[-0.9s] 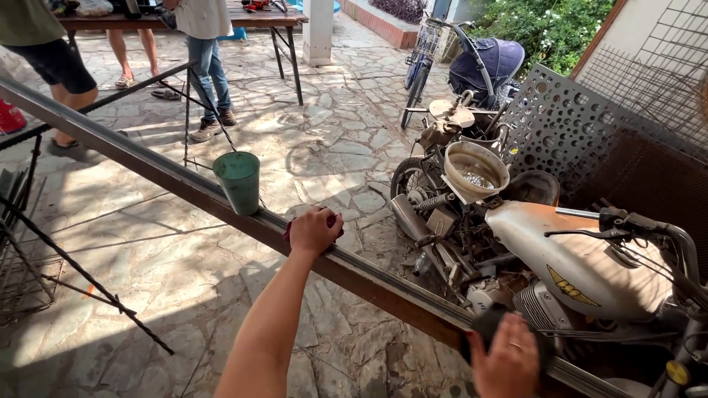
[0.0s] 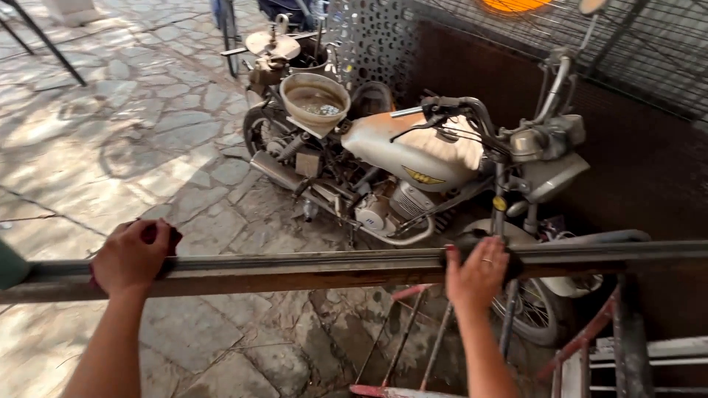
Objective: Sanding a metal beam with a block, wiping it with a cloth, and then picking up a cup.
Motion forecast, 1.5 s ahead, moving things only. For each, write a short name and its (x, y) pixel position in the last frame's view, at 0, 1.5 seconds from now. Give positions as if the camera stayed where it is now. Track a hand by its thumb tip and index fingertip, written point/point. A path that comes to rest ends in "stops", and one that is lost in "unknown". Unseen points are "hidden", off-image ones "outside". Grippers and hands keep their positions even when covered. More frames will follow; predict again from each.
black sanding pad: (480, 254) (296, 269)
right hand: (450, 248)/(489, 237) (254, 309)/(282, 246)

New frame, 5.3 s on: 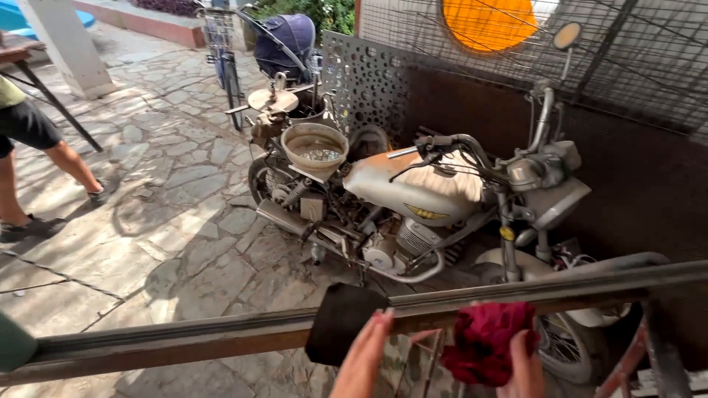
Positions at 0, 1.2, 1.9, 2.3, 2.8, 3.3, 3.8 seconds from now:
black sanding pad: (344, 322) (253, 328) (257, 323) (258, 323) (245, 343) (253, 340) (253, 340)
dark red cloth: (489, 341) (416, 294) (295, 292) (353, 281) (466, 308) (398, 369) outside
left hand: (385, 366)/(386, 322) (313, 338)/(255, 302) (308, 361)/(254, 302) (307, 363)/(251, 306) (342, 354)/(276, 303) outside/(367, 377) outside
right hand: (528, 353)/(540, 322) (412, 290)/(425, 276) (289, 293)/(308, 288) (369, 257)/(367, 258) (486, 286)/(454, 275) (425, 331)/(406, 329) outside/(331, 372)

